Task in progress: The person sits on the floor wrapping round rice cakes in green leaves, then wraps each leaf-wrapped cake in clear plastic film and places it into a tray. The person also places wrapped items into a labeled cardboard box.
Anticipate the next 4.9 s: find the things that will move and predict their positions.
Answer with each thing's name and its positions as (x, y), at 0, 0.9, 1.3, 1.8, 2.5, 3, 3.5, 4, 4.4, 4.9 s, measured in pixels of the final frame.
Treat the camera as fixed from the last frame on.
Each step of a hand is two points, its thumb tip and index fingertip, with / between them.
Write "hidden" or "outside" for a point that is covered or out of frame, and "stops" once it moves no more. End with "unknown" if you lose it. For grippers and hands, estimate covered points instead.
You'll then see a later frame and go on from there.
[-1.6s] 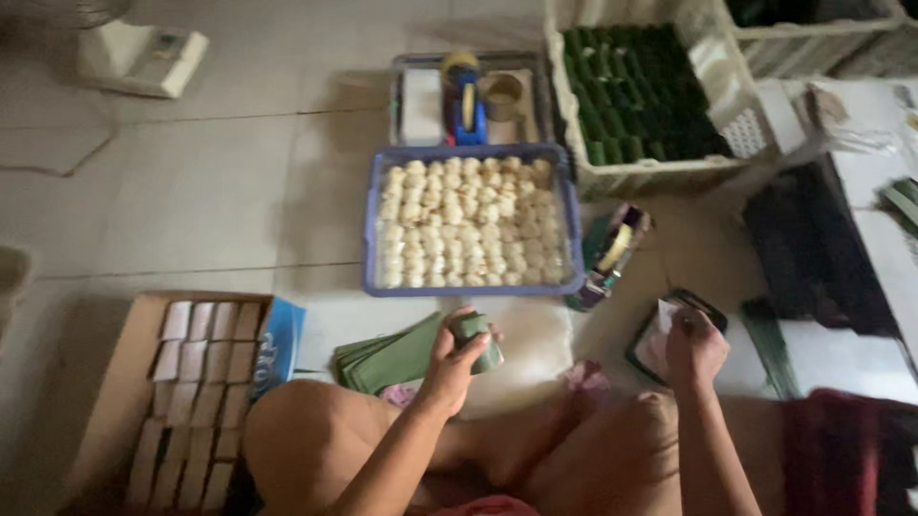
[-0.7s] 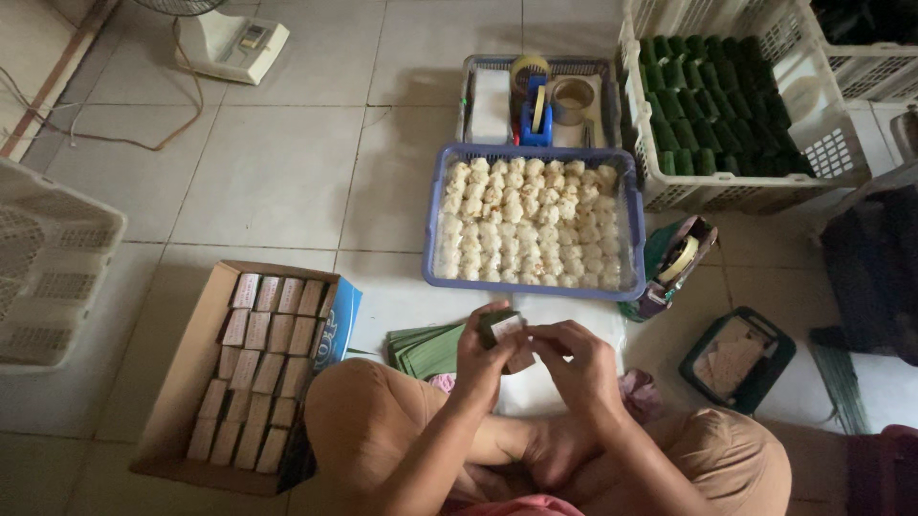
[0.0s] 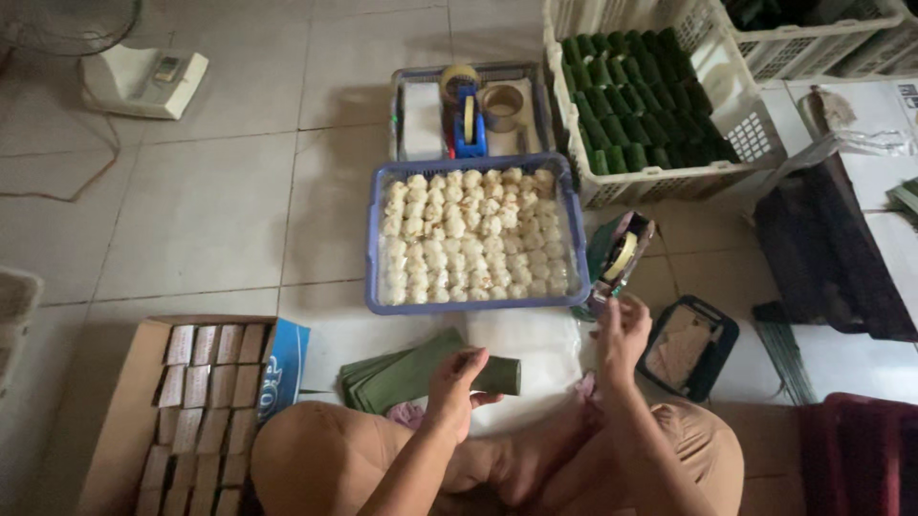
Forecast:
green leaf-wrapped packet: (495, 376) (512, 353) (499, 342) (481, 361) (175, 416) (178, 415) (162, 421) stops
clear plastic sheet: hidden hidden hidden hidden hidden hidden hidden (460, 379) (484, 150) (528, 166)
left hand: (482, 356)/(483, 357) (511, 367)/(504, 357) (494, 373)/(491, 371) (470, 380)/(460, 370) (151, 419)/(118, 427) (150, 399)/(134, 397) (478, 383)/(472, 386) (459, 366)/(457, 365) (502, 159)/(503, 152) (552, 173)/(549, 173)
right hand: (608, 299)/(619, 293) (598, 295)/(607, 299) (557, 328)/(548, 327) (488, 377)/(486, 350) (426, 361)/(424, 319) (483, 360)/(483, 337) (514, 370)/(515, 357) (517, 367)/(516, 356) (511, 352)/(511, 341) (488, 347)/(490, 336)

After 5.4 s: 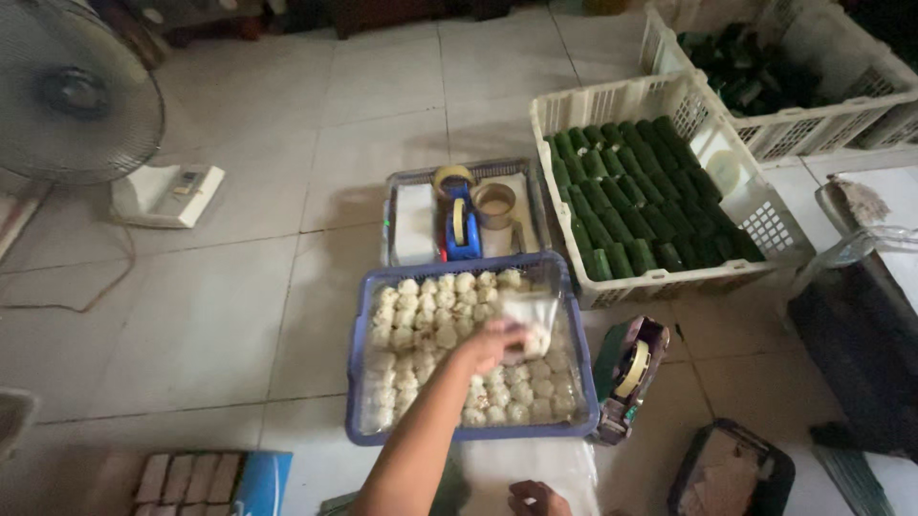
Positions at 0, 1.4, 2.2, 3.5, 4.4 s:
clear plastic sheet: (526, 318) (445, 482) (467, 515) hidden hidden
round white rice cake: (532, 341) outside outside outside hidden
green leaf wrapper: hidden hidden (395, 515) outside (472, 513)
left hand: (533, 331)/(534, 323) outside/(457, 493) (478, 506)/(489, 497) (404, 503)/(452, 498) outside/(466, 496)
right hand: (499, 485)/(502, 470) outside/(467, 496) outside/(497, 502) outside outside/(473, 513)

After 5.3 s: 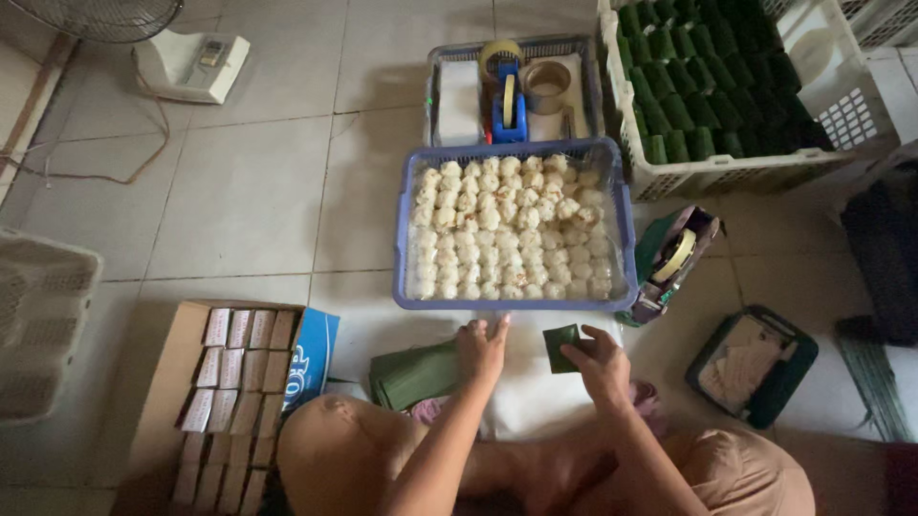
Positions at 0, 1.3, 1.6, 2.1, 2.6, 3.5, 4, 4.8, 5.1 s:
green leaf wrapper: (562, 348) (509, 370) (511, 370) (503, 387) (538, 386) (523, 388) (532, 386) (531, 389) (526, 390)
green leaf strip: (423, 368) (508, 359) (508, 359) hidden hidden hidden hidden hidden hidden
left hand: (516, 314)/(492, 322) (484, 368)/(484, 355) (510, 375)/(502, 336) (514, 384)/(506, 360) (542, 382)/(541, 353) (530, 383)/(527, 355) stops
right hand: (563, 346)/(581, 327) (523, 370)/(533, 360) (536, 363)/(531, 355) (583, 364)/(580, 356) (727, 354)/(736, 360) (718, 351)/(739, 353) (720, 351)/(745, 338) (732, 363)/(744, 350) (736, 356)/(738, 347)

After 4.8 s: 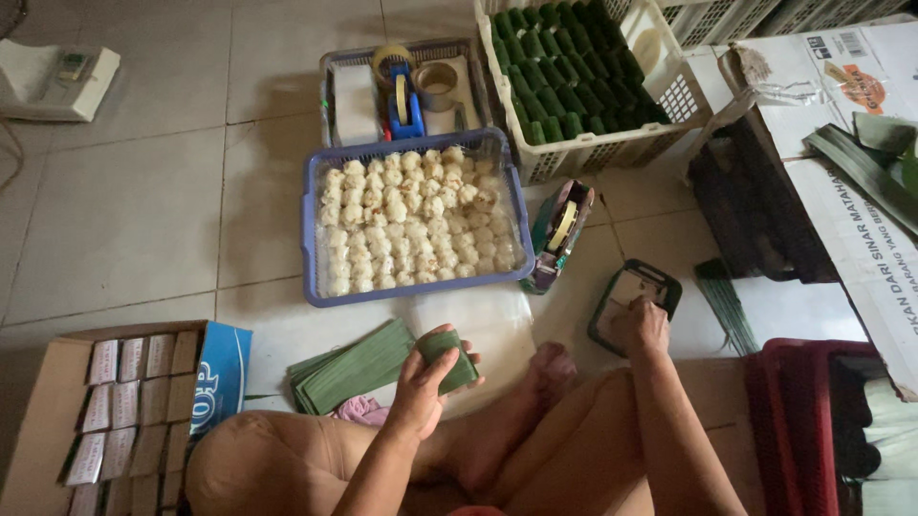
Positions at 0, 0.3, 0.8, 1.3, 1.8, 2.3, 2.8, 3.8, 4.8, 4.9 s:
green leaf wrapper: (446, 360) (441, 361) (397, 357) (368, 378) (380, 378) (384, 378) (388, 375) (390, 361) (458, 352) (458, 352)
small printed paper label: hidden (630, 303) (493, 363) (462, 361) (465, 361) (463, 363) (478, 349) (392, 351) hidden hidden
small printed paper label: hidden hidden (490, 366) (463, 366) (464, 366) hidden hidden hidden hidden hidden
left hand: (451, 353)/(450, 329) (447, 355)/(445, 330) (399, 349)/(395, 323) (368, 371)/(365, 347) (380, 371)/(378, 347) (386, 371)/(383, 347) (394, 370)/(383, 345) (412, 352)/(396, 327) (438, 339)/(445, 338) (437, 341)/(444, 338)
right hand: (621, 314)/(629, 302) (623, 307)/(624, 299) (492, 344)/(490, 338) (453, 366)/(448, 355) (456, 359)/(460, 341) (453, 359)/(457, 346) (475, 336)/(474, 329) (432, 372)/(417, 345) (546, 259)/(547, 260) (549, 258)/(550, 259)

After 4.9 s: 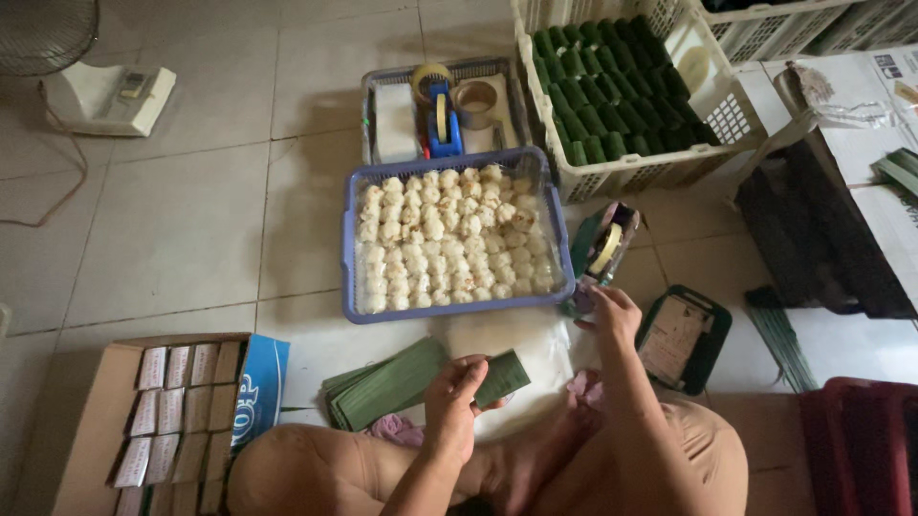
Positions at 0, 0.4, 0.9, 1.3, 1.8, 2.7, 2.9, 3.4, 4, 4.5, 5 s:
green leaf wrapper: (498, 377) (495, 379) (493, 381) (487, 373) (484, 389) (353, 406) (211, 433) (240, 506) hidden hidden hidden
small printed paper label: hidden hidden hidden hidden (485, 379) (353, 404) (212, 429) hidden hidden hidden hidden
blue-sided cardboard box: (172, 437) (172, 437) (172, 437) (172, 437) (172, 437) (172, 437) (172, 437) (172, 437) (185, 435) (201, 427) (177, 426)
left hand: (478, 365)/(483, 361) (477, 367)/(481, 363) (473, 370)/(478, 364) (489, 385)/(479, 371) (485, 425)/(481, 415) (346, 426)/(322, 398) (237, 439)/(208, 435) (240, 501)/(240, 489) (267, 399)/(239, 365) (267, 371)/(251, 340) (201, 390)/(176, 383)
right hand: (590, 281)/(590, 282) (594, 292)/(594, 297) (587, 296)/(590, 300) (602, 304)/(602, 303) (503, 405)/(511, 366) (382, 419)/(368, 345) (378, 397)/(368, 327) (439, 364)/(433, 326) (441, 374)/(435, 328) (425, 381)/(404, 340) (480, 360)/(472, 336)

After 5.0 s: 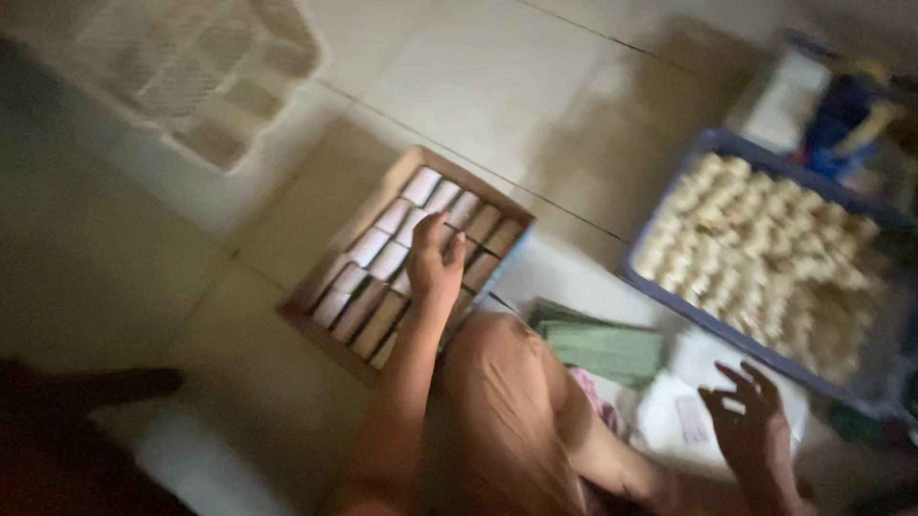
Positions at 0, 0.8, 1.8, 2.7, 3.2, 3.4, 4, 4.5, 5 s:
clear plastic sheet: hidden (651, 430) (826, 157) (835, 323) (791, 386) (794, 380) (788, 390) (752, 363) (737, 374)
round white rice cake: hidden hidden hidden (821, 349) (784, 378) (777, 388) (780, 397) (744, 386) (725, 388)
left hand: (465, 239)/(451, 219) (651, 400)/(641, 397) (825, 208)/(846, 196) (842, 352)/(832, 339) (766, 352)/(778, 344) (796, 373)/(785, 319) (724, 334)/(787, 328) (743, 382)/(723, 324) (730, 399)/(737, 381)
right hand: (702, 396)/(714, 370) (687, 415)/(698, 408) (902, 474)/outside (851, 413)/(880, 404) (774, 392)/(810, 377) (757, 402)/(786, 389) (794, 415)/(808, 403) (745, 400)/(745, 390) (726, 415)/(759, 392)

